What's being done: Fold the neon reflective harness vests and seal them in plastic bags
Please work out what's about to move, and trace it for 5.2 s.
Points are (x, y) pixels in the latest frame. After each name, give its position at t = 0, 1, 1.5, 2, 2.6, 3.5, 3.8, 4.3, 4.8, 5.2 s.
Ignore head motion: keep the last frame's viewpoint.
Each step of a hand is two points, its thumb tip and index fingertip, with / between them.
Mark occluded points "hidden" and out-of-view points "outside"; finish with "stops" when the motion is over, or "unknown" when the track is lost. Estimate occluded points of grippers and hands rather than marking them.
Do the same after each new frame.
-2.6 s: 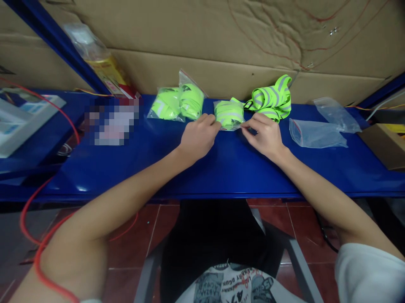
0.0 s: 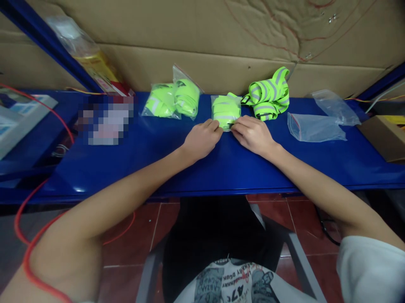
left hand: (216, 132)/(216, 136) (222, 130)/(223, 131) (218, 132)/(221, 131) (220, 125)/(219, 126) (224, 126)/(223, 127) (225, 130)/(225, 129) stops
right hand: (232, 129)/(232, 133) (229, 131)/(227, 133) (230, 128)/(229, 132) (235, 124)/(235, 124) (232, 128)/(230, 129) stops

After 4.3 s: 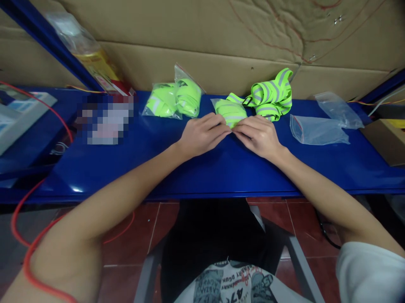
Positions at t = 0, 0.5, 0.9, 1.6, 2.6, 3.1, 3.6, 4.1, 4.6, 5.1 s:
neon reflective vest in a clear zip bag: (230, 112) (229, 112) (229, 113) (229, 113) (235, 122) (232, 146) stops
left hand: (229, 133)/(228, 131) (227, 132)/(226, 131) (227, 132)/(226, 133) (231, 134)/(228, 133) (234, 124)/(226, 105) (229, 117)/(225, 120) (225, 109)/(222, 115) (223, 107)/(221, 114) (225, 110)/(223, 116) (227, 112)/(225, 116)
right hand: (234, 131)/(231, 133) (234, 131)/(233, 131) (234, 131)/(233, 132) (234, 132)/(231, 134) (245, 116)/(240, 113) (240, 116)/(236, 120) (245, 108)/(244, 114) (247, 108)/(246, 112) (244, 113)/(246, 114) (240, 115)/(241, 116)

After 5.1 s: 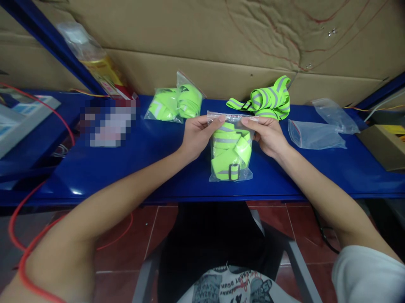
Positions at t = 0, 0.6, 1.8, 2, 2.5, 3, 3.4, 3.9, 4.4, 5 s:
neon reflective vest in a clear zip bag: (230, 149) (231, 149) (233, 152) (233, 153) (233, 154) (234, 156) (233, 154) (233, 163) (232, 161) (228, 160)
left hand: (228, 116)/(225, 121) (227, 116)/(225, 121) (232, 123)/(230, 124) (233, 123)/(230, 123) (233, 123)/(232, 124) (233, 122)/(231, 125) (230, 119)/(224, 127) (236, 129)/(225, 136) (230, 131)/(222, 134) (229, 131)/(222, 133)
right hand: (240, 120)/(241, 120) (242, 119)/(242, 120) (237, 125)/(240, 123) (237, 125)/(239, 124) (235, 126)/(238, 126) (234, 128)/(237, 126) (234, 125)/(237, 125) (230, 134)/(233, 132) (237, 128)/(235, 130) (236, 126)/(233, 134)

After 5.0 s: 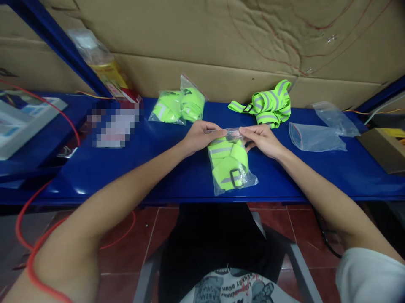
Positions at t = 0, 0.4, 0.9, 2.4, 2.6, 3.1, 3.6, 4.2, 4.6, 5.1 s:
neon reflective vest in a clear zip bag: (230, 162) (230, 133) (213, 93) (217, 103) stops
neon reflective harness vest: (271, 100) (271, 100) (271, 100) (267, 85) (243, 108) (239, 121) (243, 140) (238, 137) (245, 129) (240, 146)
left hand: (231, 133)/(224, 135) (217, 107)/(216, 112) (221, 118)/(208, 108) (230, 127)/(222, 101) (219, 121)/(221, 108) (232, 134)/(226, 119) (236, 155)/(248, 124) (231, 164)/(245, 141) (232, 161)/(239, 138) (219, 134)/(221, 126)
right hand: (238, 128)/(234, 136) (237, 131)/(233, 130) (243, 126)/(243, 120) (246, 127)/(256, 89) (245, 121)/(249, 93) (245, 123)/(248, 103) (244, 118)/(238, 127) (239, 139)/(239, 122) (266, 124)/(263, 119) (341, 79)/(293, 123)

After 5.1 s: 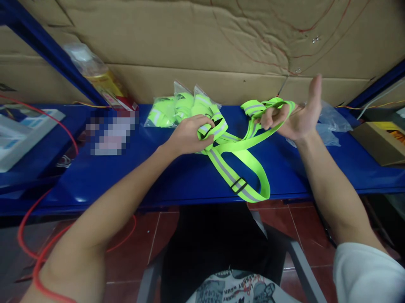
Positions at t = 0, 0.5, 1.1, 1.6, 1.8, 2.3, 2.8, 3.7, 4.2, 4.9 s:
neon reflective harness vest: (233, 147) (235, 146) (229, 159) (219, 167) (216, 166) (223, 169) (223, 159) (235, 150) (268, 146) (231, 151)
left hand: (213, 137)/(214, 129) (218, 145)/(218, 129) (211, 124)/(211, 125) (213, 130)/(211, 139) (215, 130)/(213, 138) (209, 154)/(222, 140) (209, 143)/(207, 132) (198, 98)/(203, 109) (212, 107)/(218, 118) (179, 89)/(183, 113)
right hand: (321, 79)/(282, 122) (311, 81)/(283, 108) (255, 137)/(246, 135) (233, 171)/(215, 134) (233, 164)/(223, 140) (238, 140)/(241, 138) (244, 141)/(246, 132) unknown

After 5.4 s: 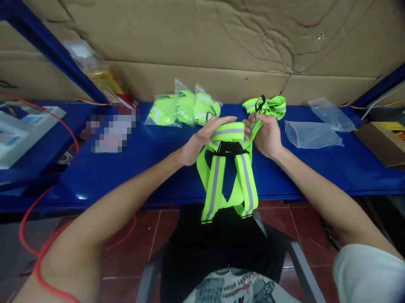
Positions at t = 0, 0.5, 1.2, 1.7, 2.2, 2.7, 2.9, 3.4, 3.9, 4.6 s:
neon reflective harness vest: (230, 158) (232, 164) (229, 162) (226, 163) (223, 165) (224, 164) stops
left hand: (219, 132)/(232, 126) (235, 152)/(239, 118) (234, 148)/(220, 140) (220, 155)/(222, 149) (223, 155)/(224, 145) (218, 133)/(215, 134) (220, 137)/(217, 139) (224, 138)/(215, 136) (224, 137)/(215, 135) (221, 140)/(221, 133)
right hand: (260, 104)/(256, 124) (244, 121)/(250, 127) (275, 104)/(258, 127) (256, 113)/(244, 131) (224, 153)/(233, 146) (227, 149)/(237, 147) (229, 164)/(243, 154) (232, 168)/(238, 153) (234, 137)/(246, 146) (233, 147)/(244, 148)

